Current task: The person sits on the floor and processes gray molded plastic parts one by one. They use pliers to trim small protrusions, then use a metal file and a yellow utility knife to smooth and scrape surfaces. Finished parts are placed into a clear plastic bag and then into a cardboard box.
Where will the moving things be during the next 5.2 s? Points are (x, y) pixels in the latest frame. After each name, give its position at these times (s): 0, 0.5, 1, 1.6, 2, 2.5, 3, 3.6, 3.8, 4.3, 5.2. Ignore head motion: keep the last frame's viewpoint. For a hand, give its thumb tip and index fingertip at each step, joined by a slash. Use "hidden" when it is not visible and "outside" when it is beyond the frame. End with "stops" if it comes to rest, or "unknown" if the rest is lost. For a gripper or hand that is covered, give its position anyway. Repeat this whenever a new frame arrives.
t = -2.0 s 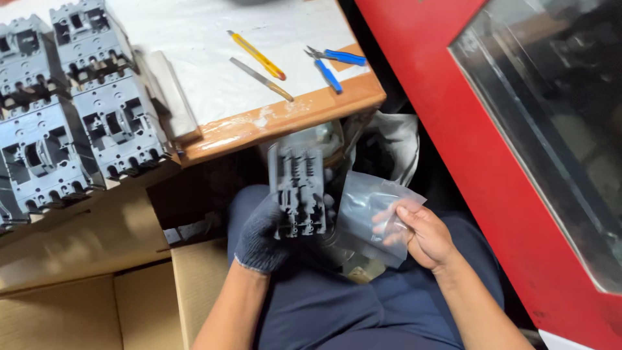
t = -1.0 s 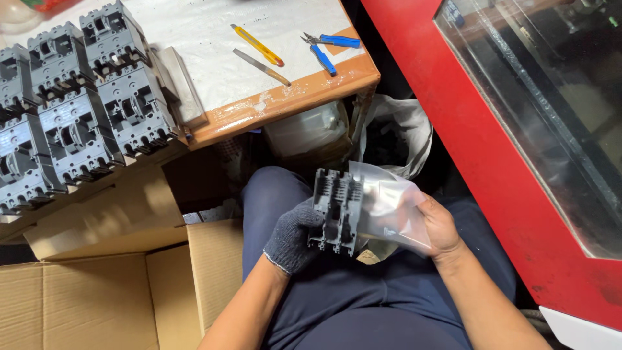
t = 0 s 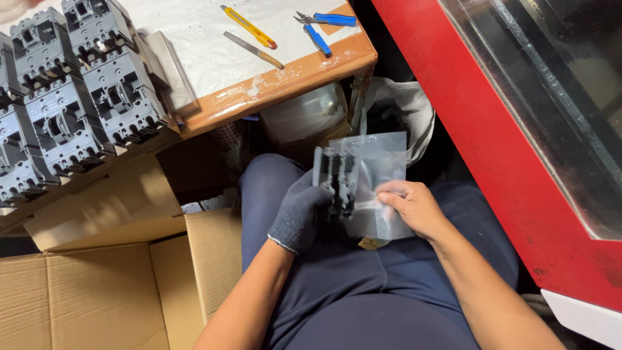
gray molded plastic housing: (335, 182) (357, 221) (367, 235) (358, 198) (357, 210) (376, 197) (366, 221) (377, 207) (305, 222) (193, 246) (248, 304)
small clear plastic bag: (375, 185) (397, 176) (400, 170) (366, 162) (372, 162) (376, 194) (366, 221) (376, 204) (365, 166) (193, 245) (248, 304)
left hand: (325, 194)/(339, 171) (342, 227)/(367, 206) (356, 225)/(379, 205) (344, 200)/(349, 175) (350, 199)/(349, 185) (356, 204)/(355, 193) (378, 224)/(378, 198) (346, 199)/(343, 172) (348, 194)/(331, 163) (194, 244)/(189, 248) (223, 291)/(221, 288)
right hand: (380, 195)/(375, 194) (406, 169)/(399, 185) (411, 168)/(398, 180) (393, 183)/(397, 172) (369, 197)/(378, 198) (391, 180)/(398, 189) (380, 213)/(386, 207) (393, 215)/(352, 201) (378, 178)/(346, 172) (369, 185)/(359, 172) (450, 178)/(444, 168)

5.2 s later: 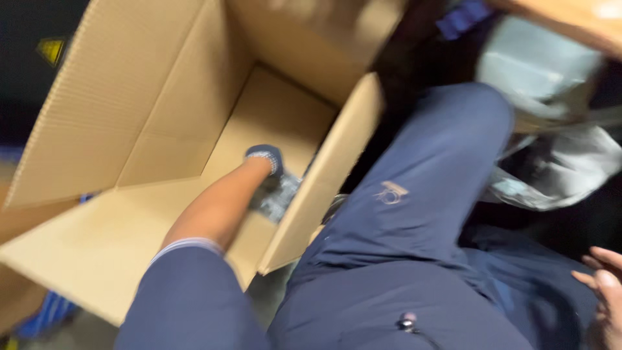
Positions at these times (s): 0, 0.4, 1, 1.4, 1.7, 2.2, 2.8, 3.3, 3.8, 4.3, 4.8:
gray molded plastic housing: (282, 187) (312, 178) hidden hidden hidden hidden hidden hidden hidden hidden hidden
small clear plastic bag: (282, 187) (312, 178) hidden hidden hidden hidden hidden hidden hidden hidden hidden
left hand: (278, 160)/(275, 156) (369, 56)/(370, 32) (551, 261)/(551, 248) (512, 223)/(510, 206) (505, 219)/(510, 198) (503, 214)/(508, 194) (499, 218)/(514, 196) (502, 220)/(526, 203) unknown
right hand: (598, 271)/(595, 256) (528, 292)/(540, 290) (503, 313)/(525, 297) (491, 293)/(542, 264) (478, 285)/(540, 250) outside/(617, 259) outside outside outside unknown

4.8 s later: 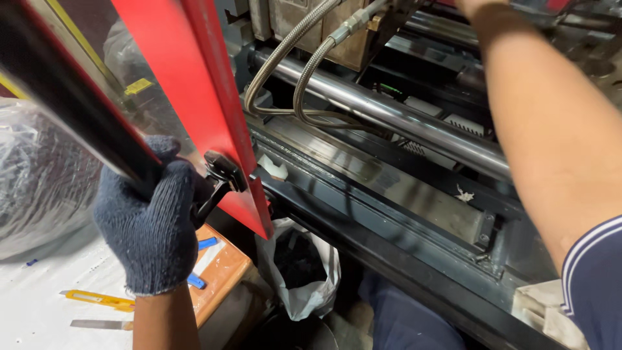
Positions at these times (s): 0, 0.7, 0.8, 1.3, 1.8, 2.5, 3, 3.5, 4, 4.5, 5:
red sliding machine door with windows: (165, 92) (139, 74) (155, 71) (219, 90) (411, 169) (373, 284) stops
gray molded plastic housing: hidden (441, 37) (406, 137) (328, 333) (332, 343) outside outside (325, 343) outside outside outside
blue-handled cutting pliers: (197, 261) (197, 261) (197, 261) (197, 261) (197, 261) (197, 261) (197, 261) (197, 261) (197, 261) (197, 261) (187, 240)
left hand: (179, 165)/(169, 148) (190, 145)/(186, 143) (197, 150)/(194, 147) (378, 267)/(359, 239) outside outside outside/(335, 347) outside/(305, 344) outside/(284, 347) outside/(266, 344) outside/(252, 348)
right hand: outside (432, 68)/(435, 66) (403, 168)/(404, 156) (349, 349)/(348, 337) (357, 345)/(354, 327) outside/(362, 334) (371, 341)/(347, 320) (362, 329)/(345, 321) (357, 332)/(340, 320) (318, 298)/(305, 288) (212, 257)/(209, 217)

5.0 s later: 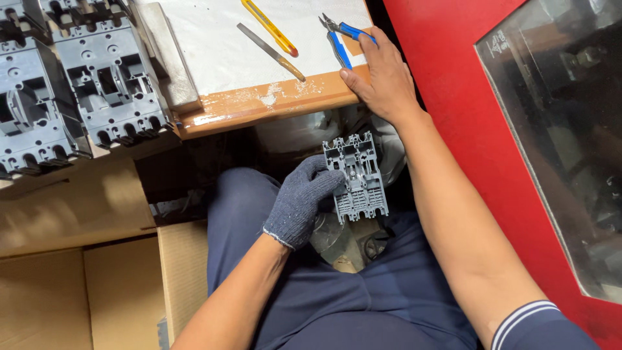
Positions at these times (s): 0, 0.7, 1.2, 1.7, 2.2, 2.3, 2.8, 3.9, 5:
gray molded plastic housing: (356, 178) (354, 176) (360, 184) (362, 190) (350, 180) (340, 188) (320, 185) (360, 198) hidden
blue-handled cutting pliers: (342, 38) (375, 34) (411, 174) (393, 194) (397, 197) (408, 193) (378, 225) (391, 235) hidden
left hand: (338, 176)/(343, 165) (337, 171)/(347, 160) (341, 175)/(351, 170) (343, 185)/(353, 180) (362, 209)/(345, 161) (347, 198)/(347, 161) (295, 172)/(334, 165) (370, 234)/(358, 166) unknown
right hand: (343, 75)/(365, 36) (373, 52)/(386, 21) (405, 175)/(402, 165) (377, 194)/(372, 180) (384, 201)/(384, 187) (393, 197)/(387, 181) (373, 239)/(363, 205) (377, 240)/(383, 214) unknown

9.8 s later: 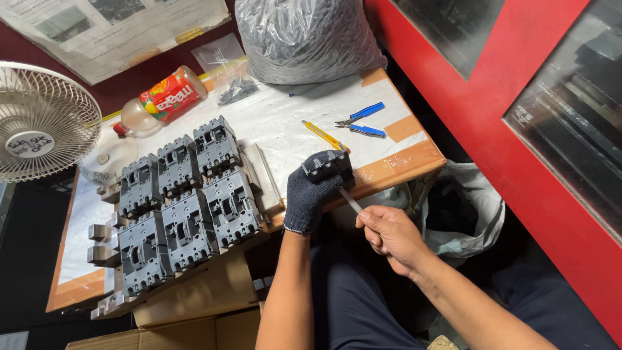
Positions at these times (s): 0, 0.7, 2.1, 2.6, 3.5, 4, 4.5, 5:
gray molded plastic housing: (328, 170) (328, 169) (444, 274) (327, 162) (325, 164) (324, 166) (325, 164) (327, 170)
flat metal file: (358, 208) (343, 191) (464, 192) (423, 207) (342, 189) (342, 187) (348, 197) (397, 230)
left hand: (340, 179)/(338, 158) (339, 174)/(339, 156) (422, 287)/(405, 224) (332, 166)/(328, 142) (334, 170)/(330, 149) (333, 172)/(329, 150) (333, 171)/(329, 151) (330, 174)/(324, 150)
right hand: (366, 214)/(365, 229) (346, 196)/(345, 210) (456, 205)/(449, 213) (429, 211)/(419, 223) (345, 195)/(345, 209) (346, 198)/(347, 210) (347, 197)/(347, 210) (403, 237)/(399, 250)

